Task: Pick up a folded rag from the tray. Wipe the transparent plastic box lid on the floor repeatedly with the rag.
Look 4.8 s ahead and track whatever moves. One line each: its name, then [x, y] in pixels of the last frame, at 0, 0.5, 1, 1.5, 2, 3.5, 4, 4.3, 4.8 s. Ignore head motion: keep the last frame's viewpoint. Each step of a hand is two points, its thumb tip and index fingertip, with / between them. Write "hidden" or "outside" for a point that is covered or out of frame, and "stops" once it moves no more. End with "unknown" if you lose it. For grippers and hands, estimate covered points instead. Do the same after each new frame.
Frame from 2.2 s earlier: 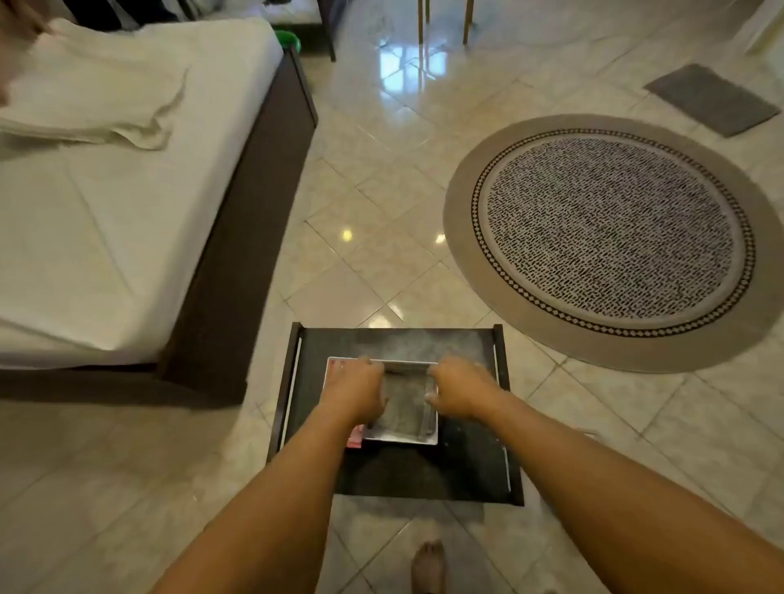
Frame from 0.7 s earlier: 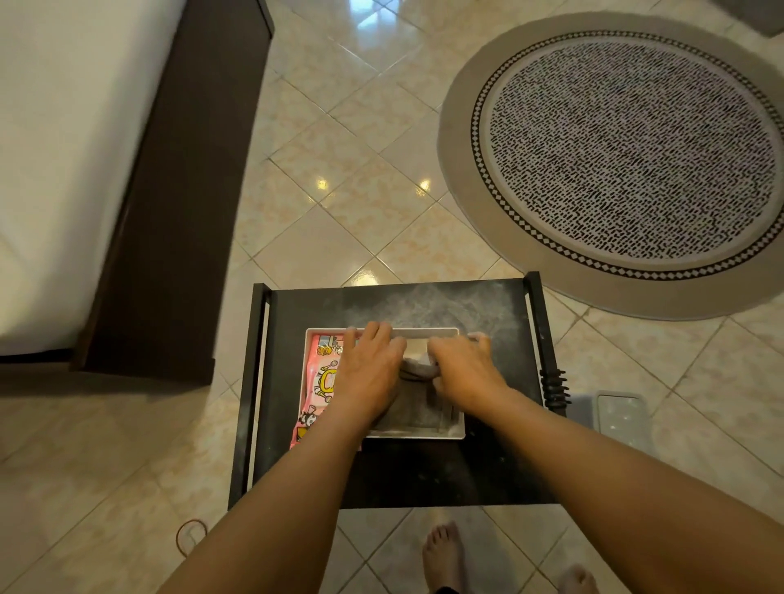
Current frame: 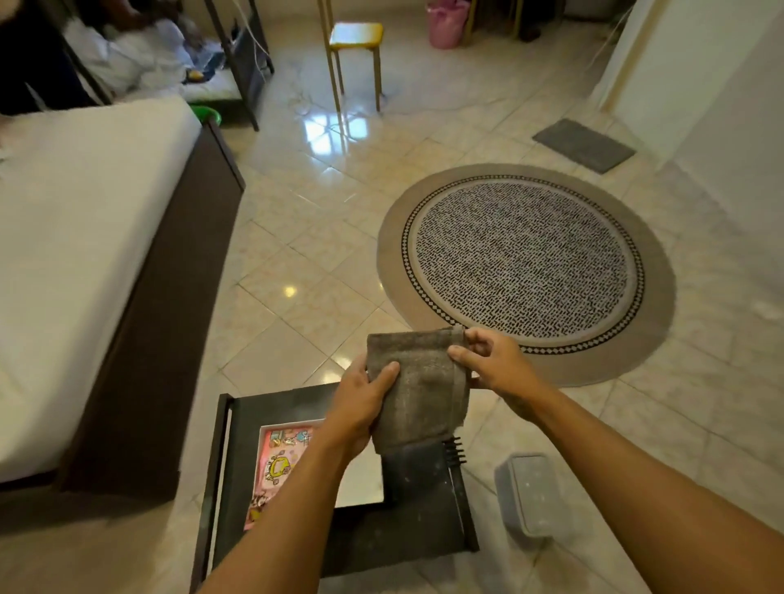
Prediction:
folded gray rag: [418, 387] [576, 448] [543, 502] [532, 503] [540, 522] [538, 518] [529, 506] [534, 512] [538, 520]
left hand: [401, 361]/[395, 353] [544, 419]/[534, 411] [525, 483]/[517, 479] [517, 486]/[505, 475] [553, 528]/[550, 495] [559, 515]/[558, 487] [543, 493]/[541, 466] [540, 504]/[536, 476] [554, 519]/[555, 491]
right hand: [447, 352]/[445, 343] [608, 441]/[593, 403] [567, 498]/[557, 472] [559, 493]/[553, 461] [565, 524]/[555, 475] [564, 514]/[551, 471] [560, 513]/[550, 471] stops

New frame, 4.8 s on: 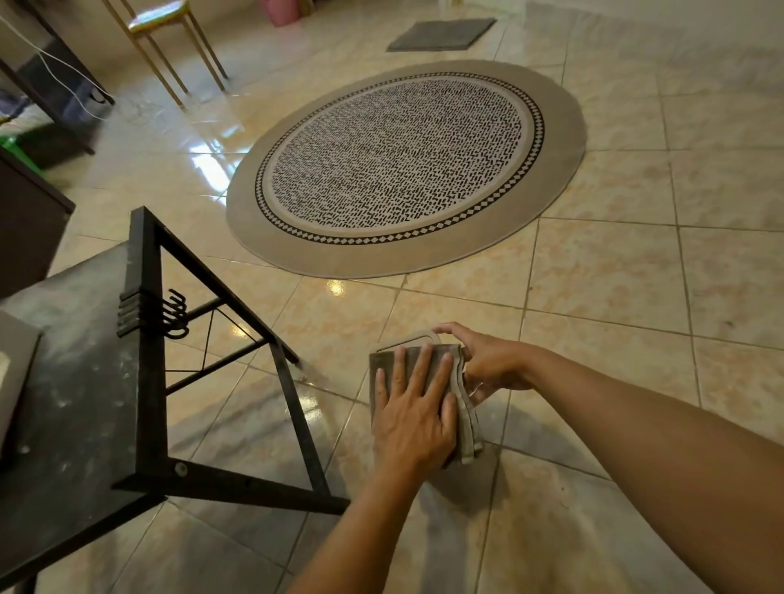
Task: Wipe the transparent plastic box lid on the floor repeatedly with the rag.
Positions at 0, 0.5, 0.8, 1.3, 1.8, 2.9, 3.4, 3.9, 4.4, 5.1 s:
folded gray rag: [421, 403] [418, 400] [406, 404] [396, 392] [403, 402] [403, 415] [391, 398] [398, 391] [394, 401] [402, 390]
translucent plastic box with lid: [426, 399] [423, 398] [424, 400] [421, 396] [418, 393] [413, 391] stops
left hand: [453, 393]/[442, 348] [448, 389]/[435, 345] [440, 388]/[414, 347] [421, 373]/[406, 333] [434, 387]/[416, 346] [440, 402]/[418, 358] [419, 382]/[397, 343] [418, 373]/[401, 334] [425, 394]/[406, 353] [437, 379]/[436, 340]
right hand: [463, 389]/[428, 331] [461, 390]/[429, 334] [459, 386]/[427, 332] [453, 384]/[419, 328] [453, 380]/[421, 325] stops

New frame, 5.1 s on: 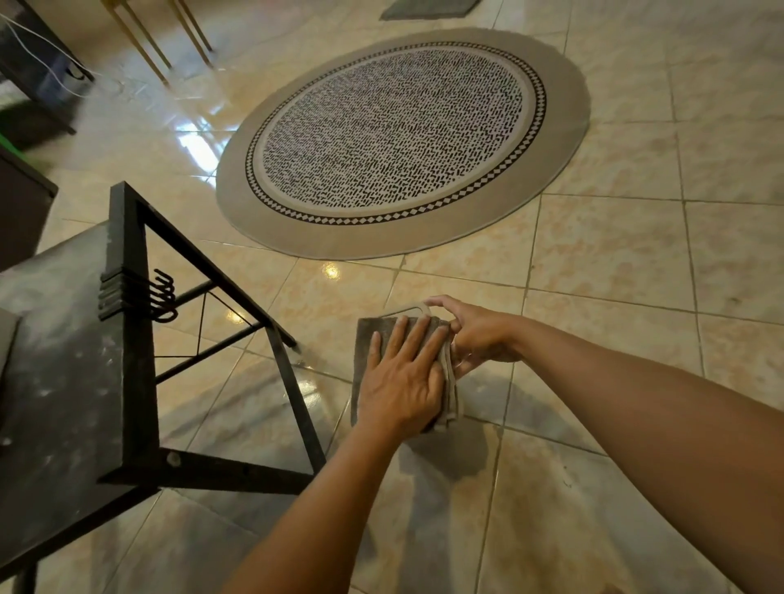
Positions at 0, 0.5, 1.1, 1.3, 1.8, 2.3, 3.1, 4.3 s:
folded gray rag: [404, 372] [396, 369] [395, 360] [377, 364] [391, 414] [400, 404] [382, 372] [375, 365]
translucent plastic box with lid: [413, 367] [408, 368] [406, 370] [397, 372] stops
left hand: [441, 361]/[438, 320] [424, 349]/[411, 308] [422, 338]/[404, 298] [395, 336]/[375, 299] [420, 396]/[394, 354] [440, 392]/[410, 348] [403, 355]/[381, 318] [398, 336]/[369, 303]
right hand: [451, 360]/[419, 303] [449, 359]/[416, 302] [444, 360]/[415, 304] [434, 361]/[406, 306] [436, 361]/[406, 307] [440, 357]/[411, 303] [429, 358]/[405, 302] [429, 360]/[398, 304]

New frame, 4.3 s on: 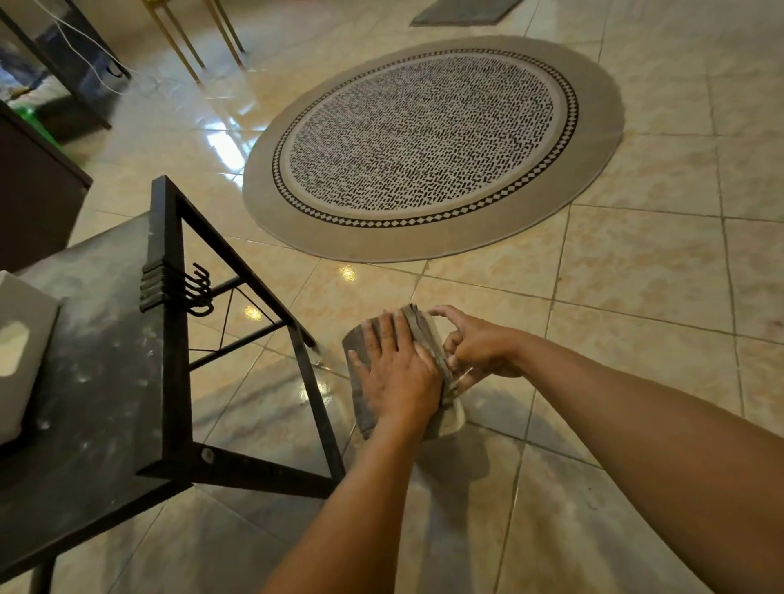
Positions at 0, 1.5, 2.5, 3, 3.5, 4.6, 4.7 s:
folded gray rag: [399, 371] [407, 383] [392, 375] [415, 363] [414, 356] [409, 351] [408, 353]
translucent plastic box with lid: [418, 377] [423, 365] [419, 358] [408, 366] stops
left hand: [424, 343]/[396, 308] [435, 365]/[422, 323] [425, 361]/[411, 320] [453, 351]/[443, 308] [452, 340]/[441, 298] [451, 332]/[448, 297] [451, 337]/[453, 301]
right hand: [456, 370]/[425, 310] [460, 354]/[445, 301] [462, 344]/[444, 307] [470, 348]/[440, 304] stops

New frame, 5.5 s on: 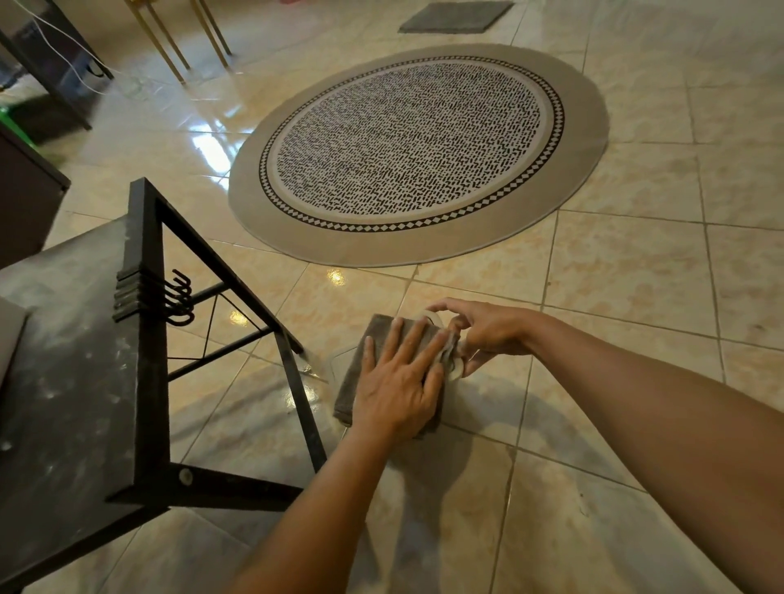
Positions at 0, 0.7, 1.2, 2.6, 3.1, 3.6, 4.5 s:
folded gray rag: [394, 375] [374, 370] [364, 380] [379, 393] [381, 364] [380, 355] [394, 353]
left hand: [438, 361]/[437, 321] [400, 342]/[384, 308] [396, 350]/[375, 316] [414, 391]/[409, 352] [400, 330]/[379, 299] [397, 333]/[386, 298] [427, 347]/[416, 307]

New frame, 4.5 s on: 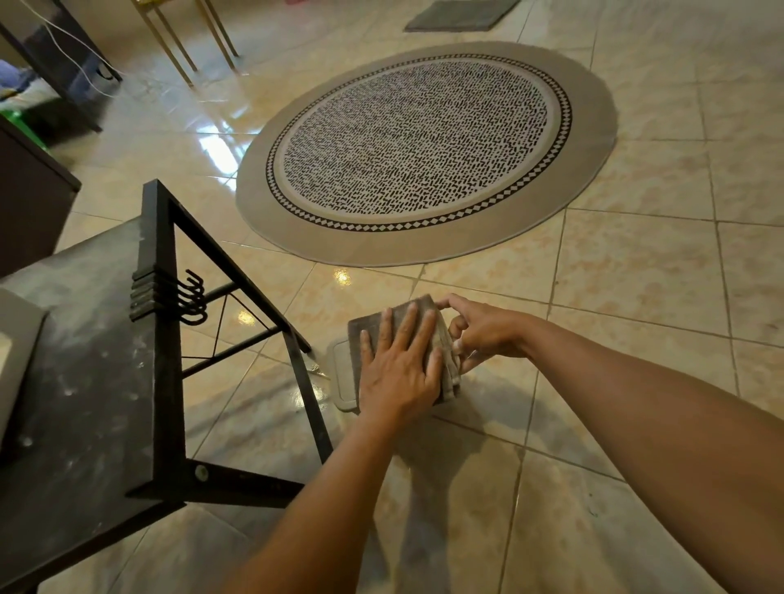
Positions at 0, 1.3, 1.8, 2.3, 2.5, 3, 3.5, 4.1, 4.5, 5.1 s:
folded gray rag: [402, 353] [397, 355] [365, 357] [384, 352] [391, 340] [353, 359] [377, 372] [393, 358] [390, 355] [393, 362]
translucent plastic box with lid: [394, 365] [389, 362] [391, 362] [389, 362] [386, 364] [393, 363] [387, 357] [414, 363] [428, 371] [422, 372]
left hand: [435, 347]/[424, 306] [430, 344]/[414, 304] [391, 340]/[360, 309] [422, 329]/[390, 299] [426, 310]/[395, 287] [375, 342]/[352, 311] [407, 358]/[383, 323] [422, 349]/[416, 310] [415, 332]/[404, 299] [415, 342]/[394, 308]
right hand: [458, 350]/[430, 307] [457, 351]/[424, 308] [449, 351]/[422, 308] [453, 353]/[421, 309] [450, 352]/[421, 311] [448, 352]/[421, 308] [445, 349]/[420, 306] [447, 303]/[441, 300] [457, 342]/[446, 335] [445, 355]/[427, 313]

